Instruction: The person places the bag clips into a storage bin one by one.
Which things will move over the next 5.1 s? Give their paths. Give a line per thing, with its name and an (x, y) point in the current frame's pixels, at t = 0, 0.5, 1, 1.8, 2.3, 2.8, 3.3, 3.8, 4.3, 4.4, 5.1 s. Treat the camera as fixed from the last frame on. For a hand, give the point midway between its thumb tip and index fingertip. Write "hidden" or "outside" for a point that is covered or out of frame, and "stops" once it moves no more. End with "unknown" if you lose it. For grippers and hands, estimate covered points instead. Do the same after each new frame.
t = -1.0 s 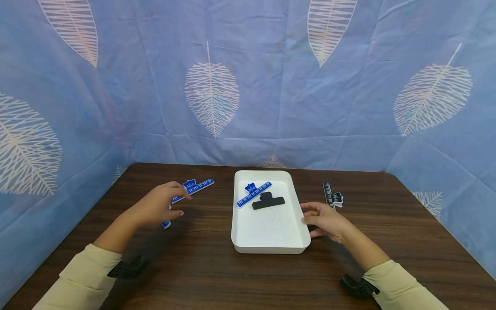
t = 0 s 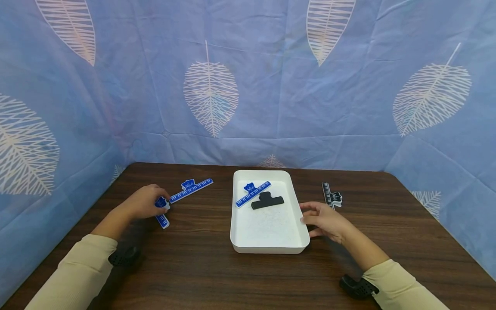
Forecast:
blue piano-key bag clip: (159, 210) (159, 210) (158, 212) (164, 212) (170, 211) (177, 212) (184, 213) (193, 213) (204, 212) (206, 212) (223, 211)
left hand: (174, 206) (173, 206) (172, 208) (179, 207) (185, 207) (191, 207) (198, 208) (209, 208) (219, 207) (221, 206) (239, 206)

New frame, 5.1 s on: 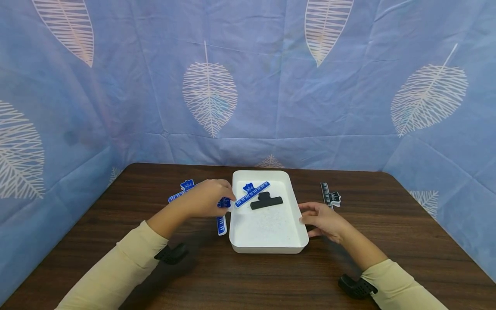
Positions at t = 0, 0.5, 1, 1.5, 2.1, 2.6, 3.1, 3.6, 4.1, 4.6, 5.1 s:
blue piano-key bag clip: (222, 211) (233, 212) (241, 213) (247, 216) (247, 222) stops
left hand: (238, 206) (250, 208) (258, 210) (263, 213) (262, 220) (264, 222) (265, 219) (269, 217) (267, 214) (261, 211) (252, 208)

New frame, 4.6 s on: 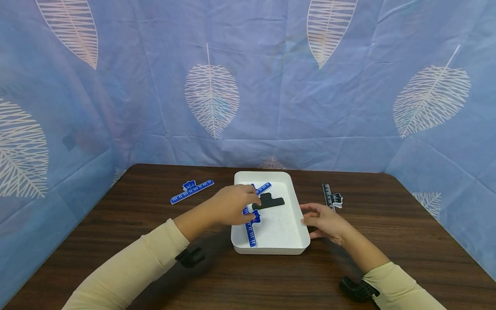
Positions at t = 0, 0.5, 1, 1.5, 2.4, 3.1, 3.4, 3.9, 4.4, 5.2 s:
left hand: (263, 212) (254, 210) (243, 205) (229, 200) (212, 191) (208, 190) (205, 189) (204, 187) stops

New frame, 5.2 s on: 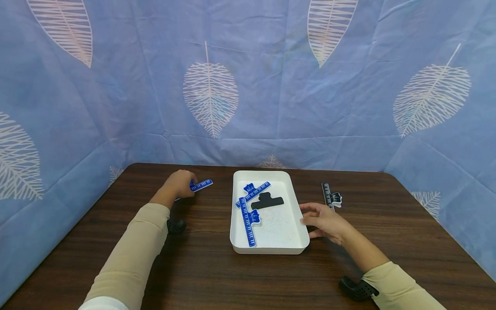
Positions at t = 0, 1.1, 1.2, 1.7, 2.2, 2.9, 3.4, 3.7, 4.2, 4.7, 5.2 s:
blue piano-key bag clip: (191, 189) (190, 189) (190, 189) (191, 191) (193, 192) (201, 191) (208, 191) (214, 191) (225, 191) (236, 193) (246, 195)
left hand: (200, 188) (198, 189) (198, 189) (198, 192) (200, 193) (208, 192) (216, 193) (221, 193) (232, 193) (244, 195) (254, 199)

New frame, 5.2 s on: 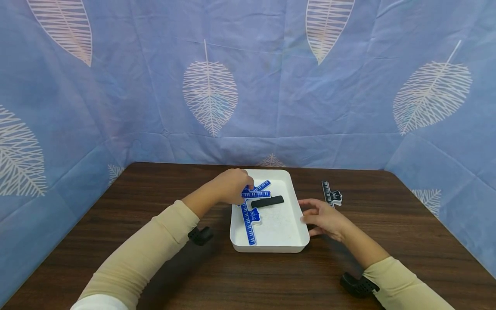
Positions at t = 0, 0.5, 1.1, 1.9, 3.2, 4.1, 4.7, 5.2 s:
blue piano-key bag clip: (246, 194) (257, 200) (266, 207) (273, 210) stops
left hand: (254, 197) (264, 203) (274, 211) (279, 213) (275, 203) (249, 205) (231, 201) (230, 202)
right hand: (305, 210) (304, 210) (305, 210) (305, 210) (304, 211) (309, 215) (316, 214) (325, 209)

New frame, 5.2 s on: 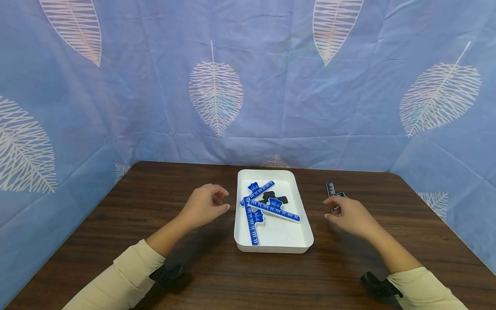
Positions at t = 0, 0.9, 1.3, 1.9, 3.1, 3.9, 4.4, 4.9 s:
black piano-key bag clip: (336, 199) (336, 199) (336, 201) (335, 201) (336, 202) (339, 208) stops
left hand: (234, 202) (242, 206) stops
right hand: (330, 211) (340, 199) (341, 198) (339, 194) (338, 198) (339, 206) stops

